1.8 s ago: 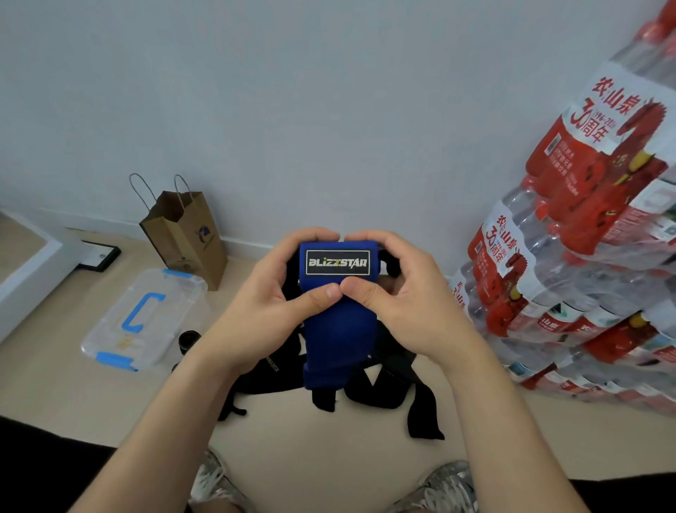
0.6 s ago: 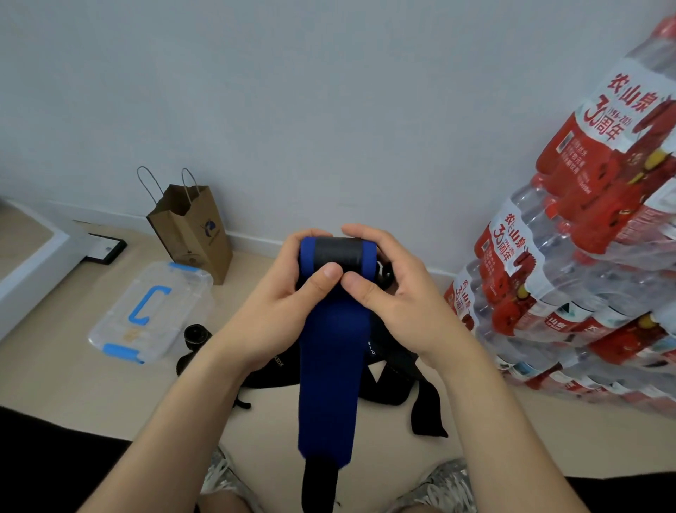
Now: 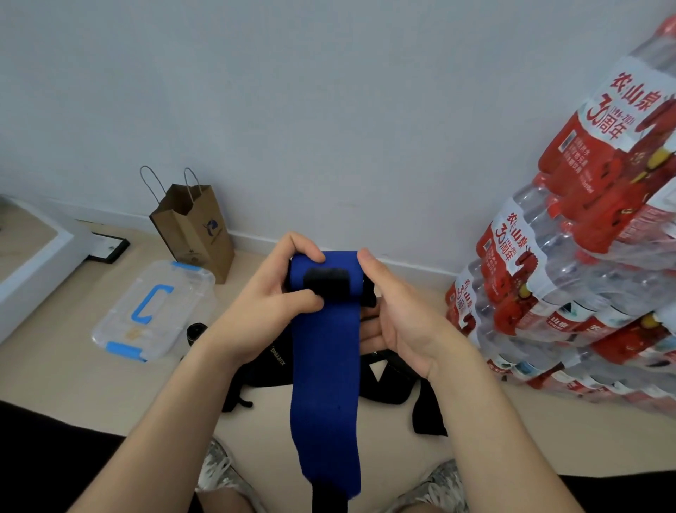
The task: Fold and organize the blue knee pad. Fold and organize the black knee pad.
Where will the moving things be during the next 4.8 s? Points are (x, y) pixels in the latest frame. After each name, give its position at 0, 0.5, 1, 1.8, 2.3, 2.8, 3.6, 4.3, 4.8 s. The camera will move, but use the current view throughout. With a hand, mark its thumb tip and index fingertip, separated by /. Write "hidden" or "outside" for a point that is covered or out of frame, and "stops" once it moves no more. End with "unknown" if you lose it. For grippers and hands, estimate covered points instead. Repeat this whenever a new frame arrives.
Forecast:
blue knee wrap with logo patch: (327, 307) (325, 298) (320, 292) (349, 289) (336, 274) (341, 294) (319, 373) (230, 383) (231, 384)
black knee wrap with yellow lettering: (388, 387) (388, 387) (388, 387) (388, 387) (388, 387) (388, 387) (388, 387) (388, 387) (362, 363)
left hand: (324, 298)/(318, 265) (335, 275)/(334, 248) (324, 286)/(316, 254) (346, 301)/(342, 264) (338, 293)/(333, 253) (335, 322)/(337, 276) (326, 350)/(323, 348) (256, 383)/(210, 391) (276, 380)/(267, 363)
right hand: (360, 249)/(327, 280) (341, 279)/(353, 243) (340, 320)/(345, 228) (348, 286)/(352, 269) (338, 279)/(334, 265) (344, 271)/(344, 273) (334, 341)/(335, 339) (335, 412)/(337, 415) (369, 380)/(367, 374)

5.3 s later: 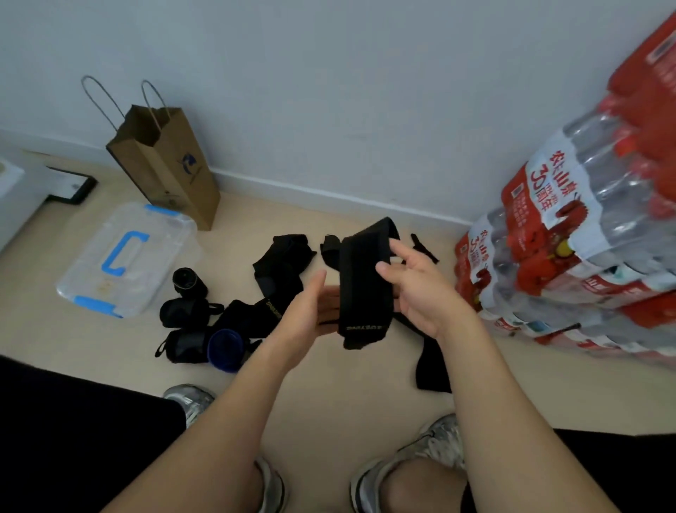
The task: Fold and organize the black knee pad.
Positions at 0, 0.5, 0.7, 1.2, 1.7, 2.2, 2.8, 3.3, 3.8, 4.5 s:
black knee wrap with yellow lettering: (365, 286) (358, 362) (342, 358) (312, 371) (347, 395) (357, 370) (410, 246) (432, 221) (422, 205) (455, 208)
black knee wrap with yellow lettering: (282, 267) (282, 267) (282, 267) (282, 267) (282, 265) (318, 234) (332, 182) (388, 116) (395, 98) (378, 135)
left hand: (324, 270)/(357, 290) (332, 387)/(328, 377) (301, 349)/(290, 345) (313, 364)/(319, 350) (280, 316)/(272, 302) (298, 227)/(312, 219) (313, 62)/(332, 99) (393, 176)/(381, 162) (384, 197)/(379, 169) (389, 190)/(370, 176)
right hand: (377, 265)/(366, 241) (394, 296)/(404, 292) (377, 365)/(378, 347) (303, 396)/(295, 317) (335, 381)/(344, 365) (353, 284)/(345, 287) (355, 123)/(363, 168) (418, 86)/(395, 103) (436, 82)/(418, 97) (453, 94)/(425, 107)

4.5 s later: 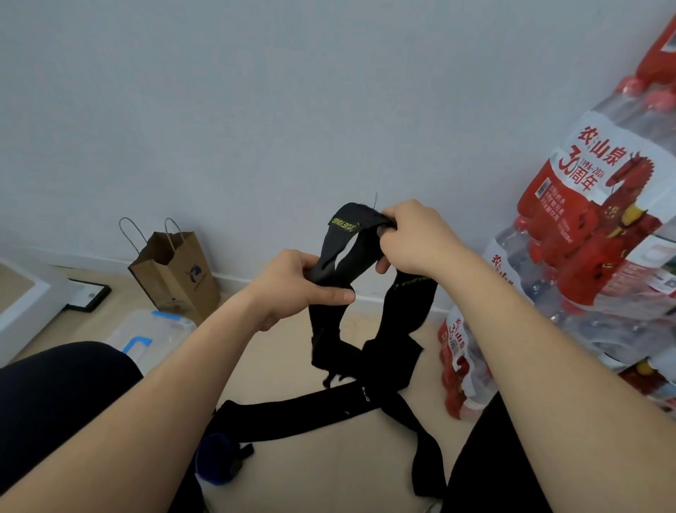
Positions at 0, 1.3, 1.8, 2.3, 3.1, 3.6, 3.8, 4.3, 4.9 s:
black knee wrap with yellow lettering: (401, 317) (374, 304) (380, 304) (370, 303) (369, 289) (358, 292) (359, 283) (335, 268) (341, 296)
black knee wrap with yellow lettering: (343, 259) (337, 188) (320, 227) (318, 243) (324, 218) (307, 197) (310, 217) (317, 188) (306, 228)
left hand: (353, 303)/(339, 291) (334, 181)/(342, 214) (282, 195)/(301, 206) (307, 204)/(314, 207) (317, 199)/(323, 188) (315, 205)/(316, 184) (317, 202)/(322, 190) (312, 213)/(330, 193) (308, 208)/(283, 200)
right hand: (393, 232)/(374, 241) (359, 215)/(339, 213) (341, 231)/(339, 215) (344, 229)/(344, 234) (349, 197)/(366, 208) (350, 230)/(336, 220) (348, 208)/(344, 199) (334, 206)/(350, 202) (320, 233)/(315, 241)

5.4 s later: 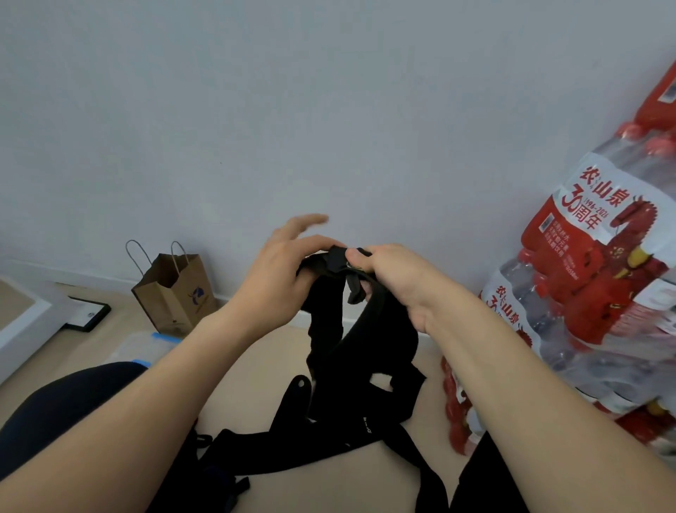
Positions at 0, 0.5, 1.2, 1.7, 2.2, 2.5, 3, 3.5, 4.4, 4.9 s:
black knee wrap with yellow lettering: (378, 338) (377, 344) (336, 504) outside outside (360, 509) (355, 501) (357, 509) (353, 511) outside
black knee wrap with yellow lettering: (325, 301) (321, 356) (369, 345) (360, 376) (350, 336) (342, 320) (343, 317) (341, 321) (340, 327) (329, 332)
left hand: (310, 263)/(342, 250) (319, 282)/(321, 305) (325, 434)/(341, 443) (329, 431)/(313, 442) (338, 299)/(338, 294) (346, 298)/(346, 269) (332, 263)/(343, 265) (340, 271)/(342, 257) (339, 273)/(347, 277) (337, 288)/(348, 284)
right hand: (349, 256)/(353, 276) (350, 266)/(345, 292) (377, 331)/(361, 308) (354, 332)/(364, 327) (356, 297)/(357, 300) (359, 283)/(358, 261) (359, 259)/(346, 255) (358, 266)/(359, 255) (354, 281)/(362, 283) (349, 299)/(354, 275)

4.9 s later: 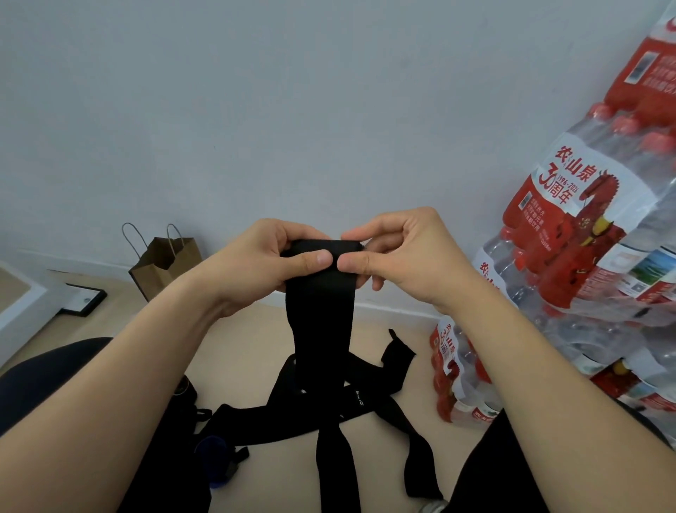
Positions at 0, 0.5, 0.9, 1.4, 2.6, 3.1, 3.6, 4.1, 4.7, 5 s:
black knee wrap with yellow lettering: (336, 455) (335, 461) (324, 461) (336, 457) (331, 454) (330, 454) (346, 431) (327, 405) (335, 358) (332, 357)
black knee wrap with yellow lettering: (321, 296) (319, 297) (316, 295) (329, 289) (327, 288) (329, 286) (331, 275) (334, 266) (325, 248) (324, 238)
left hand: (329, 256)/(338, 253) (329, 263)/(330, 253) (326, 254)/(334, 251) (329, 264)/(344, 241) (326, 241)/(341, 243) (332, 264)/(338, 239) (329, 257)/(338, 233) (333, 256)/(338, 239) (331, 257)/(337, 232) (328, 254)/(332, 246)
right hand: (339, 264)/(344, 244) (340, 267)/(343, 242) (336, 251)/(339, 247) (349, 232)/(357, 241) (347, 234)/(351, 245) (346, 229)/(346, 241) (344, 229)/(348, 228) (346, 245)/(355, 226) (345, 228)/(344, 226) (334, 256)/(355, 221)

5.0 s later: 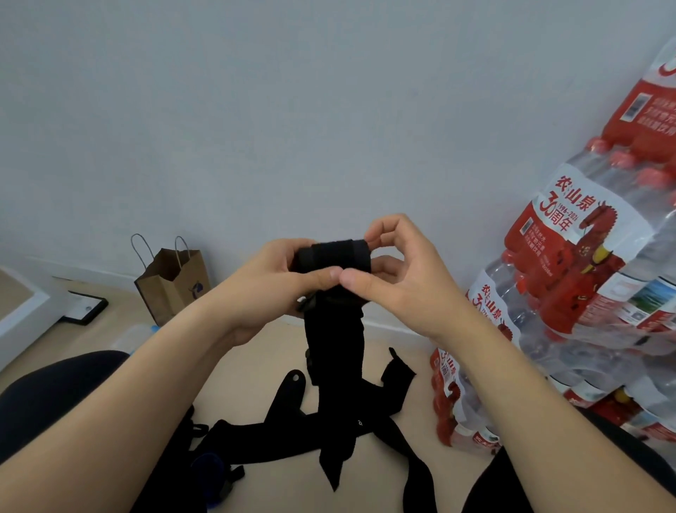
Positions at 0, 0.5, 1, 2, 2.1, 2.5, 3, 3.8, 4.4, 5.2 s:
black knee wrap with yellow lettering: (338, 376) (338, 358) (337, 377) (333, 345) (339, 335) (343, 323) (355, 317) (342, 317) (350, 304) (343, 310)
left hand: (337, 273)/(341, 266) (343, 280)/(348, 262) (327, 292)/(337, 267) (344, 276)/(347, 256) (341, 261)/(353, 266) (342, 264)/(347, 246) (330, 263)/(331, 245) (341, 255)/(339, 241) (327, 253)/(333, 254) (329, 267)/(332, 257)
right hand: (344, 276)/(365, 242) (340, 295)/(352, 267) (345, 273)/(338, 259) (346, 283)/(356, 258) (341, 292)/(366, 259) (357, 260)/(358, 261) (357, 241)/(342, 248) (380, 239)/(327, 255) (360, 252)/(348, 243) (340, 251)/(345, 249)

